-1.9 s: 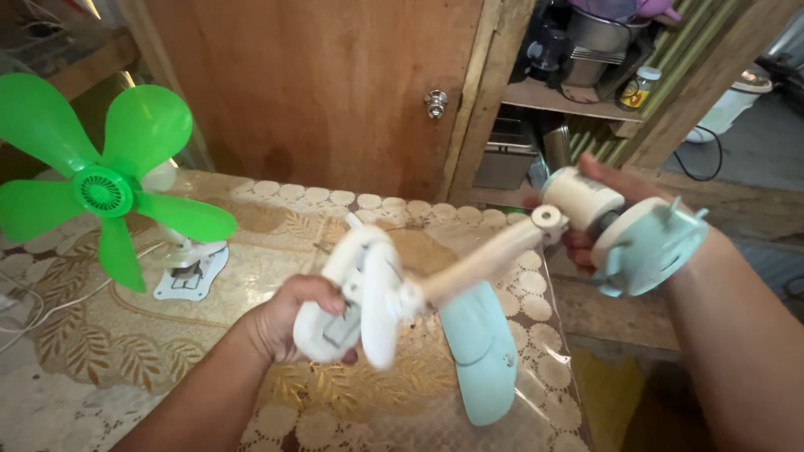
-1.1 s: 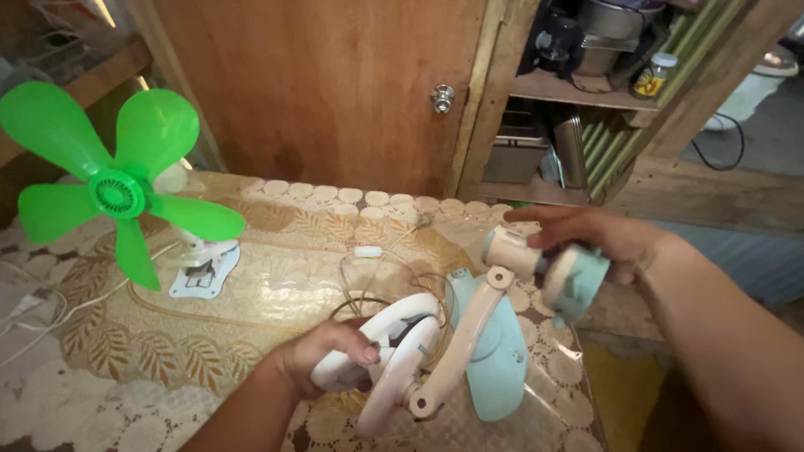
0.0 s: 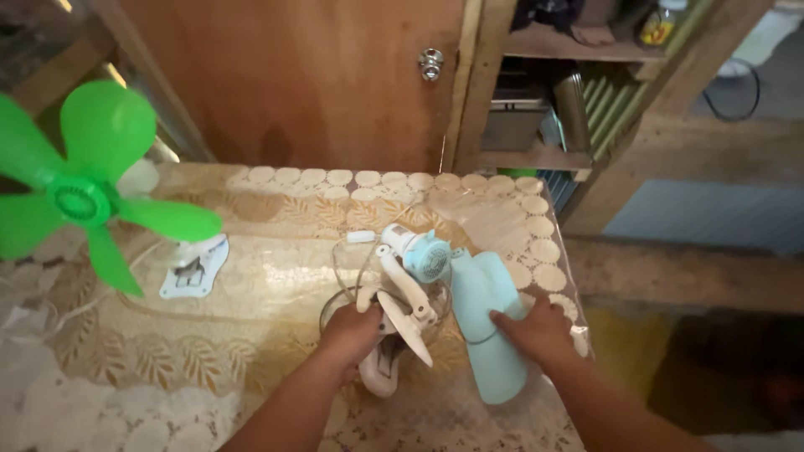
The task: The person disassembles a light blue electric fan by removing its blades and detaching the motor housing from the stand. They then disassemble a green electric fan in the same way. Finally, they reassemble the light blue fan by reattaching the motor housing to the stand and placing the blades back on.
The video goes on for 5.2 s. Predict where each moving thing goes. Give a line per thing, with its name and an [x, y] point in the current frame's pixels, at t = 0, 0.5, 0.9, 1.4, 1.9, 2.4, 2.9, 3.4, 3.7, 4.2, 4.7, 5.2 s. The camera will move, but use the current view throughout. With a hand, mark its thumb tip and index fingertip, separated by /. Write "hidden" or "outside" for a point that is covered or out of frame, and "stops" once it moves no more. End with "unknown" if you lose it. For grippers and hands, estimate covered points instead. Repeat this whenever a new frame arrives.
light blue and white clip fan body: [402, 289] [419, 271] [423, 271] [421, 269] [405, 274] stops
stack of light blue fan blades: [487, 324] [506, 320] [514, 304] [518, 306] [507, 309] stops
white clip fan body with green hub: [170, 239] [170, 239] [170, 239] [170, 239] [170, 239] [170, 239] [170, 239] [170, 239] [156, 214] [125, 225] [136, 231] [129, 206]
green fan blade: [112, 261] [112, 261] [112, 261] [112, 261] [112, 261] [112, 261] [112, 261] [112, 261] [68, 257] outside outside outside
green fan blade: [173, 220] [173, 220] [173, 220] [173, 220] [173, 220] [173, 220] [173, 220] [173, 220] [150, 207] [103, 201] [120, 203] [110, 185]
green fan blade: [107, 129] [107, 129] [107, 129] [107, 129] [107, 129] [107, 129] [107, 129] [107, 129] [106, 113] [46, 123] [62, 128] [53, 106]
green fan blade: [23, 144] [23, 144] [23, 144] [23, 144] [23, 144] [23, 144] [23, 144] [23, 144] outside outside outside outside
green fan blade: [25, 222] [25, 222] [25, 222] [25, 222] [25, 222] [25, 222] [25, 222] [25, 222] [2, 192] outside outside outside
left hand: [378, 304]/[388, 312] [400, 274]/[394, 279] [405, 276]/[392, 274] [386, 272]/[372, 269] [344, 266]/[348, 305] [260, 328]/[276, 328] [56, 342]/[73, 330] [21, 284]/[53, 285] outside/[5, 208] outside outside/[17, 179] outside/[10, 159]
right hand: [490, 317]/[536, 288] [500, 315]/[544, 301] [490, 334]/[520, 294] [484, 318]/[519, 280] [470, 294]/[464, 328] [402, 311]/[387, 325] [190, 349]/[191, 353] [36, 214]/[86, 219] [13, 214]/[35, 216] outside outside outside

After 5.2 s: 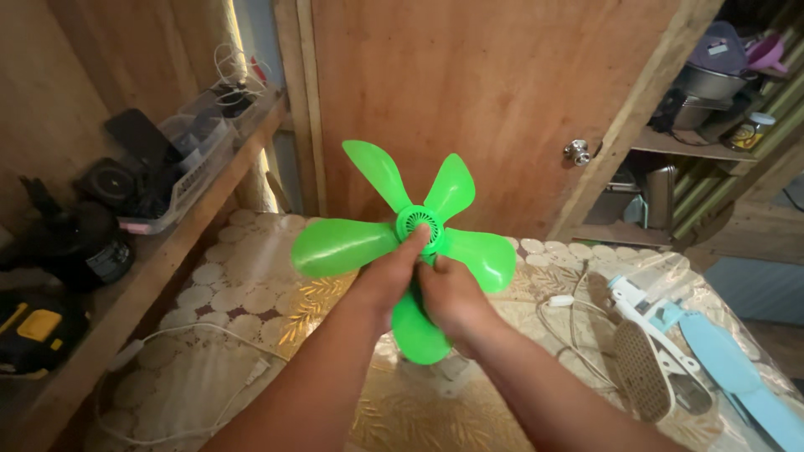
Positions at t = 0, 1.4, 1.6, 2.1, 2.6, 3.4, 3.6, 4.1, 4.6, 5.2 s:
white clip fan body with green hub: [423, 276] [387, 289] [391, 288] [389, 280] [406, 273] [392, 284] [391, 276] [392, 274] [345, 273] [359, 302]
green fan blade: [418, 326] [458, 437] stops
green fan blade: [481, 257] [456, 248] [456, 241] [426, 326] [412, 346] [427, 336] [420, 337] [410, 338] [405, 364] [427, 343]
green fan blade: [450, 188] [430, 169] [429, 156] [468, 222] [476, 230] [477, 231] [472, 235] [480, 233] [414, 212] [427, 269]
green fan blade: [377, 173] [349, 159] [347, 153] [403, 161] [422, 177] [418, 176] [411, 177] [424, 186] [357, 155] [383, 179]
green fan blade: [340, 246] [306, 232] [302, 224] [331, 204] [360, 216] [350, 211] [337, 209] [357, 218] [295, 199] [308, 207]
left hand: [423, 225]/[440, 234] [393, 212]/[399, 226] [379, 201]/[388, 218] [394, 211]/[388, 220] [402, 213]/[408, 236] [428, 225]/[416, 230] [424, 233]/[393, 240] [419, 216]/[398, 220] [359, 206]/[352, 216] [362, 227]/[359, 235]
right hand: [418, 256]/[401, 270] [454, 298]/[438, 284] [485, 285]/[452, 256] [403, 277]/[396, 284] [407, 295]/[412, 303] [410, 283]/[397, 286] [404, 286]/[393, 285] [390, 301]/[383, 301] [394, 310]/[404, 320] [441, 273]/[425, 289]

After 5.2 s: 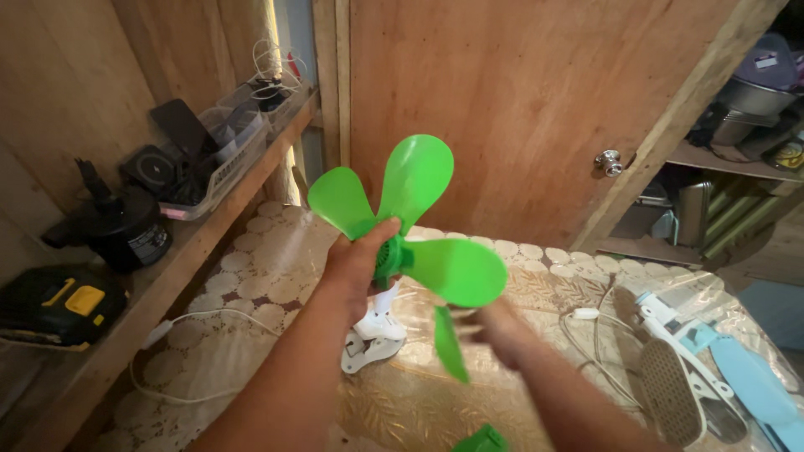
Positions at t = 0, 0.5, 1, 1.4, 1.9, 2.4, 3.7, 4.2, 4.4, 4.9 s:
white clip fan body with green hub: [382, 299] [384, 300] [378, 276] [396, 271] [370, 267] [387, 296] [388, 293] [393, 287] [363, 255] [369, 276]
green fan blade: [450, 344] hidden hidden hidden hidden [436, 307] stops
green fan blade: [457, 270] [444, 323] [391, 352] [406, 354] [434, 353] [423, 367] [432, 377] stops
green fan blade: [416, 177] [464, 207] [435, 223] [451, 219] [424, 201] [407, 207] [397, 321] [404, 326] [382, 379] [434, 367]
green fan blade: [340, 201] [385, 174] [375, 177] [393, 182] [359, 168] [346, 184] [419, 202] [419, 195] [347, 150] [365, 177]
left hand: [395, 223]/[390, 231] [411, 226]/[387, 221] [353, 207]/[363, 231] [370, 211]/[382, 242] [334, 197]/[355, 220] [338, 216]/[365, 240] [361, 214]/[374, 230] [360, 215]/[368, 242] [325, 194]/[344, 216] [323, 217]/[345, 229]
right hand: [469, 274]/[450, 290] [409, 283]/[412, 287] [383, 305]/[389, 295] [403, 309]/[405, 305] [413, 305]/[427, 306] [416, 331]/[433, 313] [366, 261]/[363, 293] [375, 262]/[375, 298] [367, 300]/[355, 313] [407, 328]/[410, 337]

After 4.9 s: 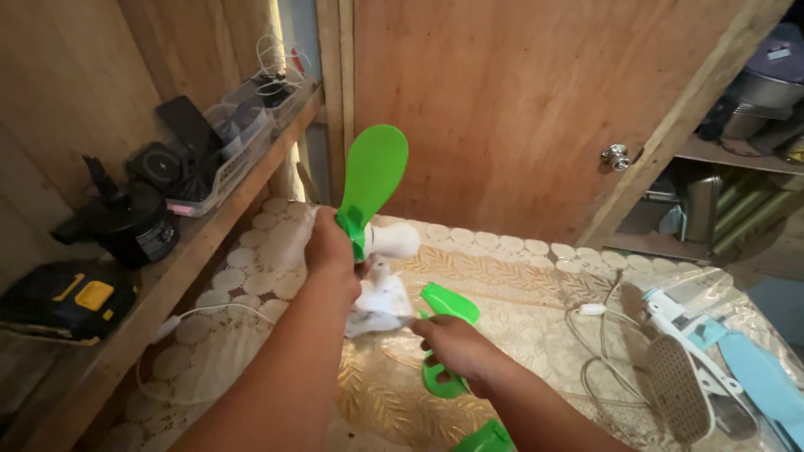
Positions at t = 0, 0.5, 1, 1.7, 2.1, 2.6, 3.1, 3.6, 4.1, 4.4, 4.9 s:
white clip fan body with green hub: [377, 270] [398, 285] [393, 287] [392, 285] [384, 288] [387, 287] [386, 258] [373, 270] [377, 275] [375, 269] [379, 217]
green fan blade: [442, 362] [458, 359] [470, 368] [470, 368] [470, 368] [470, 368] hidden hidden hidden hidden hidden
green fan blade: [373, 171] [404, 187] [434, 234] [407, 305] [413, 307] [413, 305] [406, 363] [434, 348] [463, 348] [470, 359] [485, 404]
left hand: [331, 210]/[353, 223] [355, 210]/[374, 229] [385, 208]/[396, 241] [390, 218]/[379, 222] [406, 222]/[386, 220] [405, 207]/[392, 231] [390, 197]/[383, 219] [343, 190]/[359, 222] [352, 280]/[340, 264] [398, 259]/[378, 251] [372, 185]/[381, 186]
right hand: [415, 323]/[417, 331] [428, 285]/[451, 275] [404, 245]/[401, 247] [398, 247]/[372, 271] [394, 250]/[373, 281] [380, 251]/[370, 288] [370, 292]/[359, 313] [410, 340]/[426, 346] [449, 371]/[466, 364] [449, 365]/[479, 344] [513, 268]/[426, 290]

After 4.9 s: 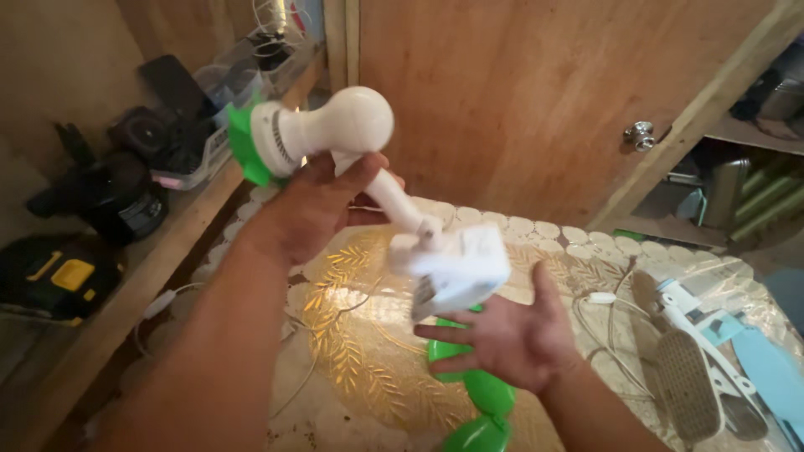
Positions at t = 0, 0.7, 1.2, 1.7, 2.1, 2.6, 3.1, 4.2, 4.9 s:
white clip fan body with green hub: [383, 195] [389, 209] [373, 246] [390, 246] [393, 237] [376, 297] [382, 297] [425, 206] [432, 202]
left hand: [375, 158]/[385, 159] [316, 93]/[377, 121] [329, 153]/[332, 126] [359, 146]/[368, 157] [385, 139]/[342, 114] [350, 222]/[373, 210] [382, 248]/[358, 233] [383, 164]/[392, 166] [368, 132]/[375, 137]
right hand: [529, 255]/[432, 274] [447, 321]/[430, 282] [496, 292]/[460, 253] [480, 298]/[438, 305] [477, 296]/[431, 295] [493, 300]/[433, 287] [494, 289]/[453, 285] [541, 242]/[510, 223] [474, 307]/[499, 222]

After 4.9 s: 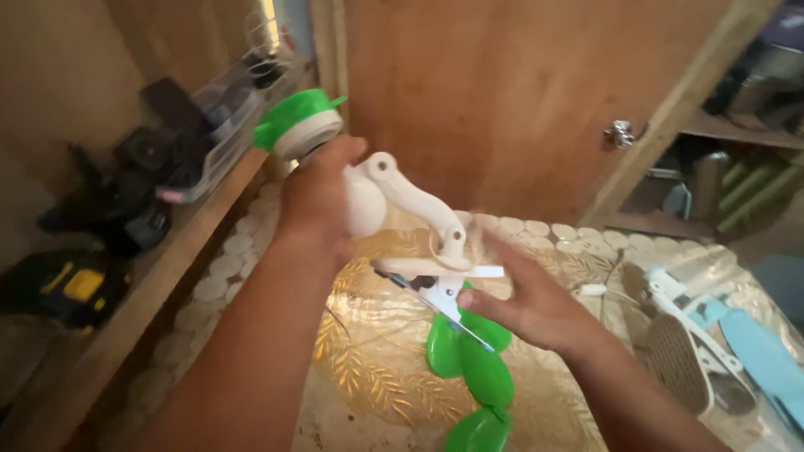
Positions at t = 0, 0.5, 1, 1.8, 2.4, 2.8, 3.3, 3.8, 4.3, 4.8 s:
white clip fan body with green hub: [417, 203] [423, 227] [392, 281] [426, 260] [384, 291] [368, 305] [387, 292] [388, 295] [368, 286] [345, 284]
green fan blade: [490, 331] [490, 331] [490, 331] [490, 331] [490, 331] [490, 331] [490, 331] [474, 315] [509, 322] [507, 319]
green fan blade: [486, 372] [486, 372] [486, 372] [486, 372] [486, 372] [483, 338] [434, 323] [438, 335] [445, 323] [481, 335]
left hand: [353, 143]/[361, 148] [360, 182]/[362, 187] [374, 267]/[361, 257] [343, 177]/[339, 193] [370, 310]/[372, 310] [353, 311]/[354, 319] [343, 279]/[342, 281] [355, 309]/[352, 314] [330, 290]/[331, 298] [313, 294]/[316, 295]
right hand: [462, 297]/[481, 218] [478, 272]/[472, 268] [462, 312]/[464, 299] [477, 289]/[479, 286] [426, 377]/[430, 342] [479, 385]/[501, 346] [444, 352]/[461, 326] [450, 367]/[475, 326] [450, 357]/[457, 322] [507, 346]/[512, 343]

